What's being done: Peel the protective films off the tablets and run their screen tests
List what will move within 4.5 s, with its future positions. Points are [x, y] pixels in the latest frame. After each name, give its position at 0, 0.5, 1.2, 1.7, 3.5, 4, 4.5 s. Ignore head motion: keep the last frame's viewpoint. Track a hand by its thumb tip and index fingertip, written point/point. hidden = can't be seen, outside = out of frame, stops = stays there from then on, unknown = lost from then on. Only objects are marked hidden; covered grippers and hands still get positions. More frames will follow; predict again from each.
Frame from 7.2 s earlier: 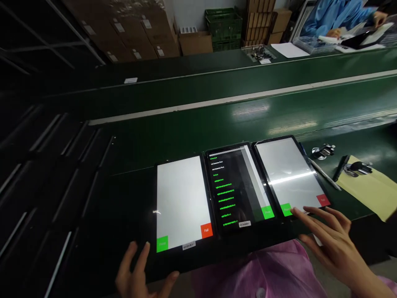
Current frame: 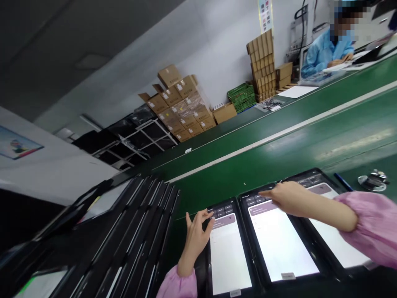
black tray of three tablets: [279, 236] [279, 236] [279, 236] [277, 232] hidden hidden [281, 154]
left hand: [211, 218]/[209, 215] [208, 219]/[209, 217] [231, 225]/[230, 213] [236, 227]/[234, 215] unknown
right hand: [278, 194]/[264, 196] [263, 199]/[254, 204] [294, 176]/[282, 172] [326, 178]/[317, 168] unknown

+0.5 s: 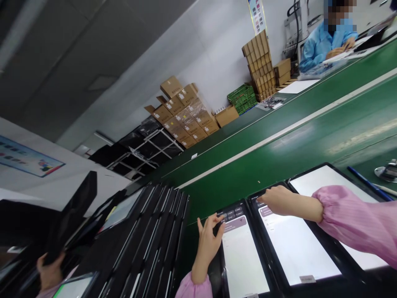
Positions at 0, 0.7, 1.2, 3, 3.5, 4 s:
black tray of three tablets: [292, 236] [292, 236] [291, 232] hidden hidden [286, 151]
left hand: [219, 223]/[219, 220] [242, 227]/[240, 215] [247, 228]/[245, 217] unknown
right hand: [272, 198]/[264, 204] [302, 172]/[289, 169] [337, 171]/[325, 162] unknown

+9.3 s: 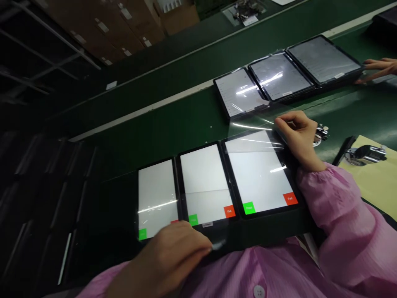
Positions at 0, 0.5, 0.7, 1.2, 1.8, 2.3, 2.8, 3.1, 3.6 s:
clear protective film: [253, 137] [252, 179] stops
clear protective film: [211, 219] [204, 206] [202, 203] [198, 195] [202, 143] [207, 141] [208, 143] [205, 143] [203, 180]
right hand: [274, 118]/[277, 124] [269, 201]/[256, 201] [245, 206]/[242, 210] [217, 232]/[226, 234] [212, 131]/[214, 134] [215, 128]/[219, 129] [216, 128]/[219, 129] [211, 128]/[217, 130] [245, 163]/[242, 160]

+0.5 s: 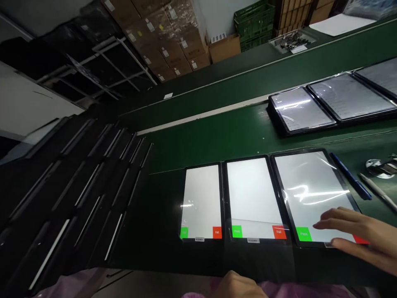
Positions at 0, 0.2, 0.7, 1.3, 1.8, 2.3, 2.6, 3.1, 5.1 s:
clear protective film: [254, 218] [249, 214] [239, 204] [242, 154] [247, 152] [247, 154] [244, 153] [249, 191] [252, 197]
right hand: [329, 230]/[308, 226] [302, 229]/[292, 233] [267, 251]/[271, 256] [259, 143]/[260, 146] [263, 141]/[266, 142] [263, 141]/[265, 142] [258, 140]/[262, 143] [301, 181]/[290, 178] unknown

